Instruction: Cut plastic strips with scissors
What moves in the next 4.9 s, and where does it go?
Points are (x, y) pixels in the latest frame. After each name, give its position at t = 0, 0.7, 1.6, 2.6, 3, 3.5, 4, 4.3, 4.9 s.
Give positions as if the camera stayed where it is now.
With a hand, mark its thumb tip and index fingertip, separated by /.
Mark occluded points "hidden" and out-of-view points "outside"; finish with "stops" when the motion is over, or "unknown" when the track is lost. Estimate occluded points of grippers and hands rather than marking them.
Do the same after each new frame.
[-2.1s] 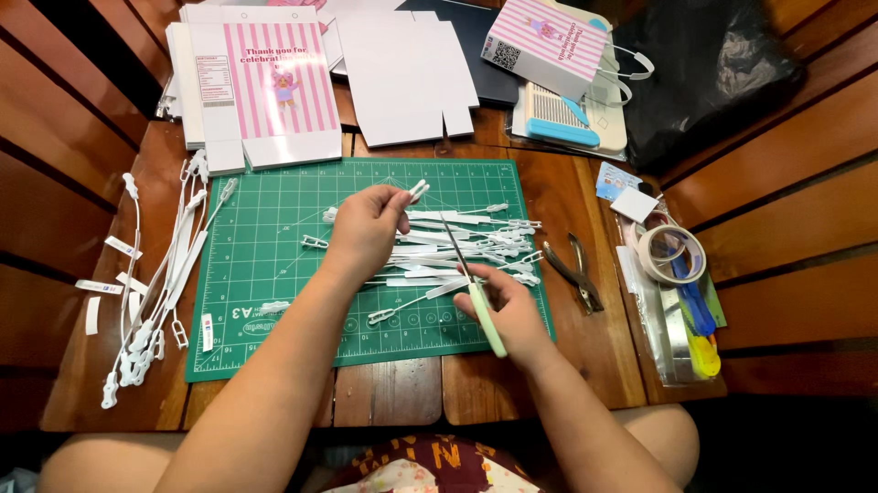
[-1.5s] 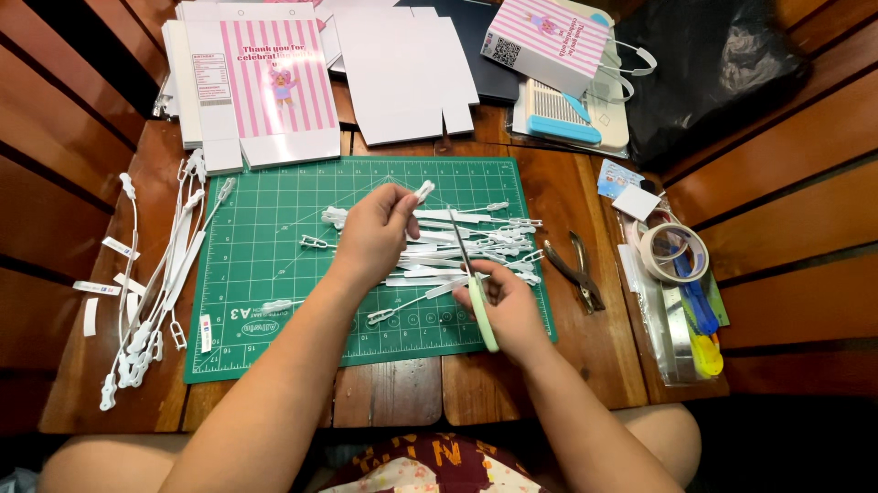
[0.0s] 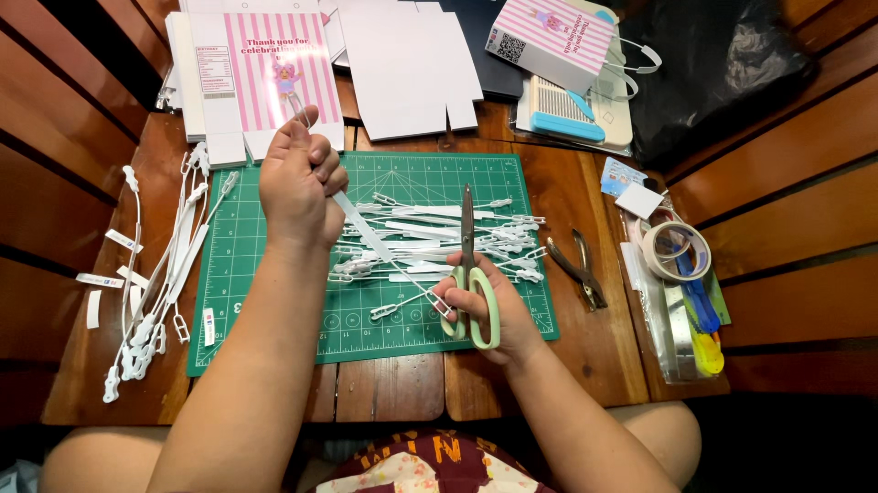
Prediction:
green-handled scissors: (468, 270) (461, 271) (466, 256) (469, 285) (465, 287) (464, 286) (462, 283) (460, 282) (454, 278)
white plastic handle strip: (351, 216) (348, 217) (364, 198) (331, 153) (333, 158) (286, 173) (285, 173) (279, 179) (272, 233)
left hand: (292, 119)/(312, 112) (286, 117)/(310, 111) (340, 155)/(359, 144) (378, 204)/(392, 213) (387, 214)/(390, 214) (388, 226)/(382, 220) stops
right hand: (447, 293)/(451, 258) (435, 305)/(443, 261) (441, 271)/(446, 247) (453, 314)/(463, 265) (452, 315)/(459, 267) (458, 312)/(463, 268) (458, 309)/(464, 265) (456, 307)/(462, 265) (446, 299)/(455, 260)

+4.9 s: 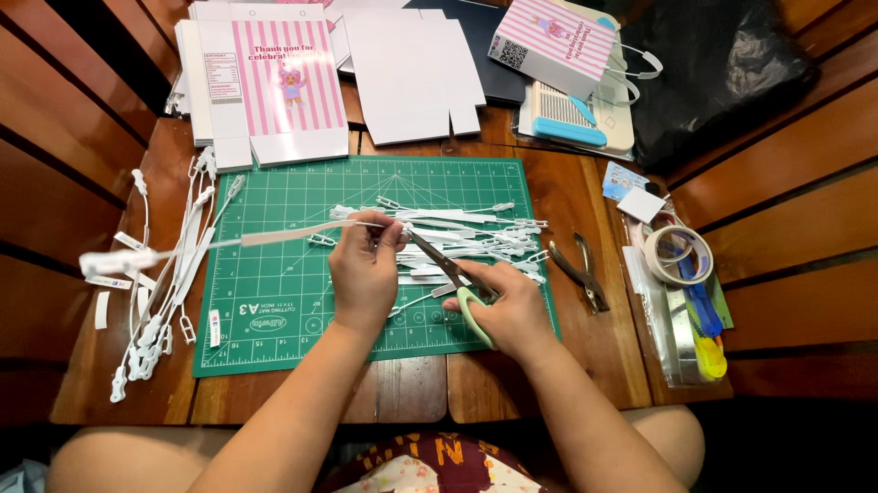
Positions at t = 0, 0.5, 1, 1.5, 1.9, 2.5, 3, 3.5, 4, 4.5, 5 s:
green-handled scissors: (457, 281) (459, 279) (468, 282) (485, 277) (488, 278) (492, 283) (497, 284) (494, 284) stops
white plastic handle strip: (277, 236) (277, 234) (265, 223) (143, 194) (207, 266) (219, 259) stops
white plastic handle strip: hidden hidden hidden hidden hidden hidden hidden (408, 184) (408, 186) (409, 186) (416, 167)
left hand: (392, 224)/(389, 228) (393, 221)/(388, 223) (384, 225)/(381, 224) (142, 291)/(146, 315) (159, 317)/(115, 329) (459, 215)/(458, 213) (472, 213)/(472, 211) (436, 178)/(440, 176) (433, 184)/(436, 181) (428, 179)/(434, 180) (415, 175)/(421, 178)
right hand: (449, 301)/(458, 262) (453, 299)/(457, 262) (449, 296)/(456, 275) (489, 262)/(463, 276) (492, 266)/(467, 280) (507, 270)/(465, 283) (515, 270)/(470, 280) (509, 274)/(466, 282) (505, 276)/(466, 285) stops

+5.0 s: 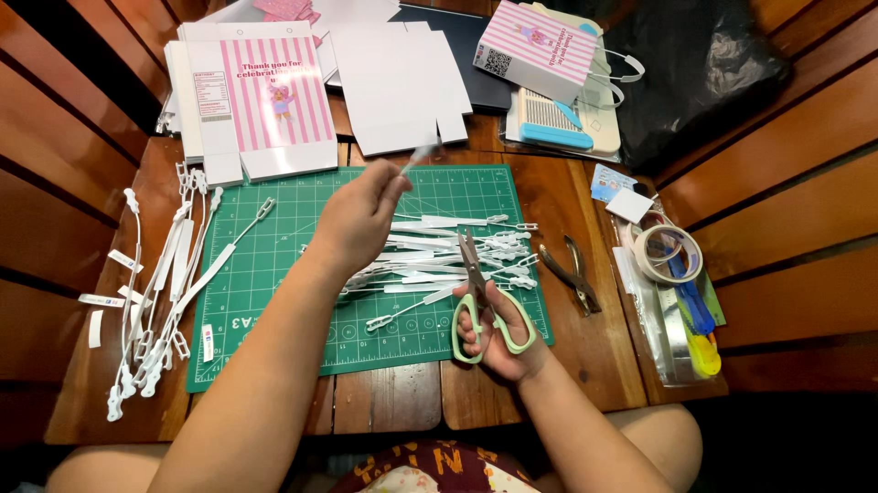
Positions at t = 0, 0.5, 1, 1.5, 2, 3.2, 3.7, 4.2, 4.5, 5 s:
green-handled scissors: (479, 292) (479, 293) (478, 291) (478, 292) (459, 282) (444, 276) (445, 277) (458, 278) (488, 276) (500, 275)
white plastic handle strip: (401, 175) (405, 179) (408, 186) (410, 193) (376, 259) (390, 193) (387, 189) (308, 163) (200, 248) (158, 241)
left hand: (400, 183)/(407, 185) (394, 186)/(420, 189) (401, 191)/(424, 195) (407, 198)/(424, 201) (386, 157)/(412, 160) (418, 270)/(421, 265) (409, 267)/(418, 265) (347, 269)/(350, 264) (183, 307)/(187, 309) (205, 278)/(165, 266)
right hand: (491, 281)/(456, 290) (490, 281)/(457, 289) (490, 282)/(455, 290) (489, 282)/(456, 291) (435, 295)/(437, 272) (415, 298)/(425, 265) (420, 304)/(423, 266) (436, 298)/(442, 265) (465, 287)/(471, 266) (494, 277)/(484, 264)

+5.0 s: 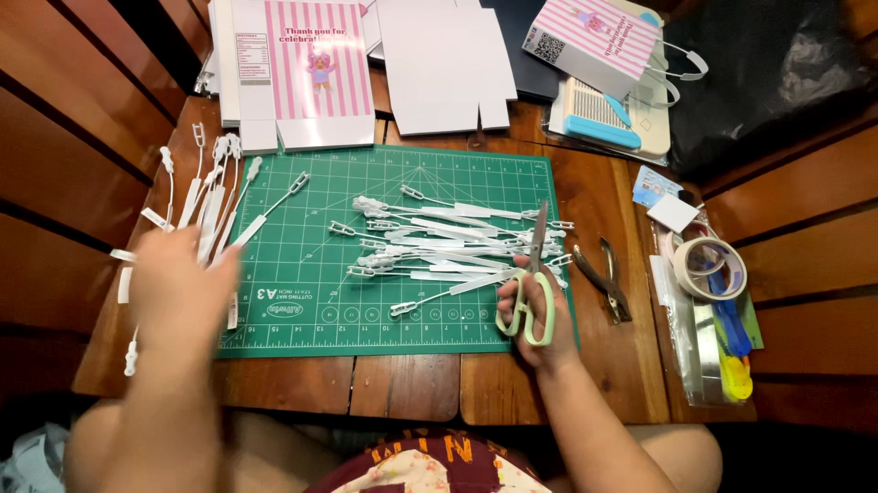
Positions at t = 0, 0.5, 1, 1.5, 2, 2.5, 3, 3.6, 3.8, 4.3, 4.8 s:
green-handled scissors: (532, 274) (529, 272) (531, 271) (532, 274) (529, 274) (529, 271) (521, 270) (492, 259) (490, 256) (487, 251) (485, 248)
white plastic handle strip: hidden hidden hidden (417, 118) (377, 223) (388, 256) (388, 279) (387, 292) (388, 292) (398, 291) (407, 291)
left hand: (235, 246)/(196, 230) (484, 208)/(483, 202) (489, 210)/(486, 205) (430, 116)/(459, 68) (402, 137)/(427, 144) (413, 154)/(423, 160) (433, 179)/(439, 162) (425, 193)/(445, 194) (430, 199)/(445, 195) stops
right hand: (526, 275)/(516, 260) (532, 271)/(518, 254) (531, 270)/(517, 255) (531, 276)/(514, 261) (530, 275)/(517, 256) (530, 274)/(515, 256) (513, 270)/(504, 255) (491, 272)/(501, 233) (492, 270)/(498, 232) (493, 271)/(493, 230) (491, 267)/(489, 230)

